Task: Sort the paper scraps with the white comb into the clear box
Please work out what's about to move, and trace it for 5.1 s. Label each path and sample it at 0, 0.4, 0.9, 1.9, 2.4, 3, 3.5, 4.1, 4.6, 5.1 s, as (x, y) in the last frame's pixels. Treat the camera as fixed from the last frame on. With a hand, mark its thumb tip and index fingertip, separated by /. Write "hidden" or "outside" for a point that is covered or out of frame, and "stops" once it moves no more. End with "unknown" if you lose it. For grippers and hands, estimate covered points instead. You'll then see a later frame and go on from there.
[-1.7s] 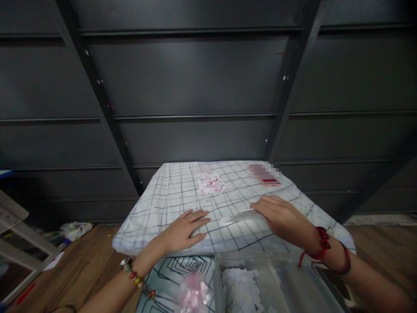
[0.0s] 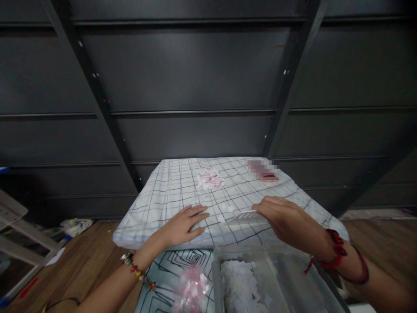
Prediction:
white comb: (248, 217) (252, 226) (242, 225) (234, 200) (234, 208) (248, 206) (245, 217) (256, 232) (224, 183) (211, 183)
small bunch of white paper scraps: (227, 213) (227, 215) (227, 215) (227, 215) (232, 220) (239, 223) (237, 235) (247, 265) hidden hidden
left hand: (204, 230)/(211, 216) (189, 241)/(196, 219) (179, 248)/(188, 222) (204, 223)/(208, 206) unknown
right hand: (272, 214)/(258, 219) (272, 227)/(261, 233) (264, 230)/(252, 237) (250, 196)/(236, 199) (252, 200)/(237, 204) (262, 203)/(249, 203) (254, 209)/(244, 212) (280, 222)/(269, 234) (231, 179)/(223, 178) (220, 182)/(211, 180)

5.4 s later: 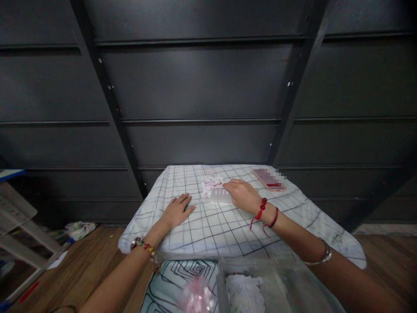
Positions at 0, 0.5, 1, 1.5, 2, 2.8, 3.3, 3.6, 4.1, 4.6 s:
white comb: (224, 195) (225, 194) (227, 194) (229, 194) (229, 190) (229, 192) (232, 193) stops
right hand: (233, 191)/(224, 191) (233, 192)/(224, 192) (237, 193)/(228, 192) (238, 191)/(230, 191) (240, 188)/(231, 188) (238, 191)/(231, 191) (241, 192)/(233, 192) (241, 193)/(233, 194) (242, 191)/(234, 190) (243, 190)/(235, 191)

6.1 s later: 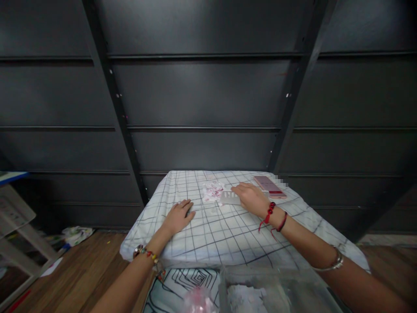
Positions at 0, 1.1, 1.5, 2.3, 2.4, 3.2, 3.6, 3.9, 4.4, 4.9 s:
white comb: (235, 197) (232, 195) (237, 196) (231, 198) (225, 195) (209, 202) (217, 197) (220, 203) (217, 198) (220, 197)
right hand: (244, 195)/(235, 194) (240, 191)/(233, 192) (247, 195)/(239, 196) (240, 194)/(233, 194) (233, 192)/(227, 191) (220, 197)/(214, 199) (226, 193)/(218, 194) (228, 199)/(219, 200) (228, 195)/(220, 195) (228, 194)/(221, 195)

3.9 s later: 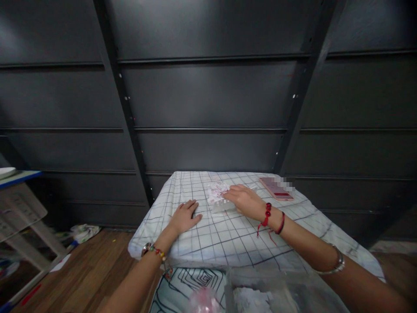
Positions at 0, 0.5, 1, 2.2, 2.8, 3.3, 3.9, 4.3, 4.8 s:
white comb: (225, 204) (222, 200) (225, 199) (228, 202) (232, 200) (237, 204) (224, 206) (232, 216) (230, 221)
left hand: (201, 215)/(198, 204) (201, 215)/(198, 204) (201, 215)/(199, 204) (201, 215)/(199, 204) (201, 215)/(199, 204) (201, 215)/(198, 204) (200, 214)/(199, 205) (201, 221)/(198, 208) (190, 239)/(191, 221)
right hand: (233, 200)/(225, 201) (234, 197)/(225, 197) (234, 196)/(226, 197) (239, 198)/(228, 198) (244, 198)/(232, 196) (249, 203)/(238, 200) (235, 206)/(223, 205) (247, 211)/(233, 211) (243, 223)/(230, 218)

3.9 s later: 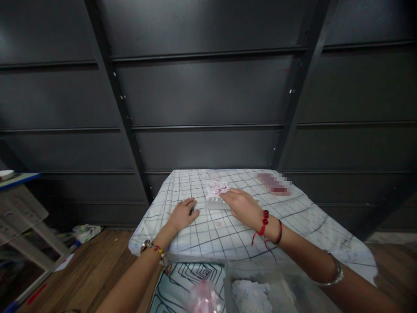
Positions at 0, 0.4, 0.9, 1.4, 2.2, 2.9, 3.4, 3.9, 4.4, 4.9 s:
white comb: (221, 203) (229, 212) (227, 217) (218, 219) (213, 241) (245, 197) (248, 189) (240, 186) (240, 188) (245, 189)
left hand: (199, 211)/(197, 202) (199, 218)/(196, 206) (189, 235)/(190, 219) (189, 235)/(191, 218) (189, 236)/(191, 218) (193, 231)/(194, 213) (212, 196)/(207, 182) (209, 200)/(208, 184) stops
right hand: (231, 203)/(220, 201) (243, 207)/(230, 207) (239, 218)/(227, 214) (230, 220)/(217, 215) (224, 240)/(213, 239) (253, 190)/(245, 189) (257, 184)/(248, 181) (250, 180)/(236, 178) (252, 185)/(239, 182) (255, 185)/(241, 181)

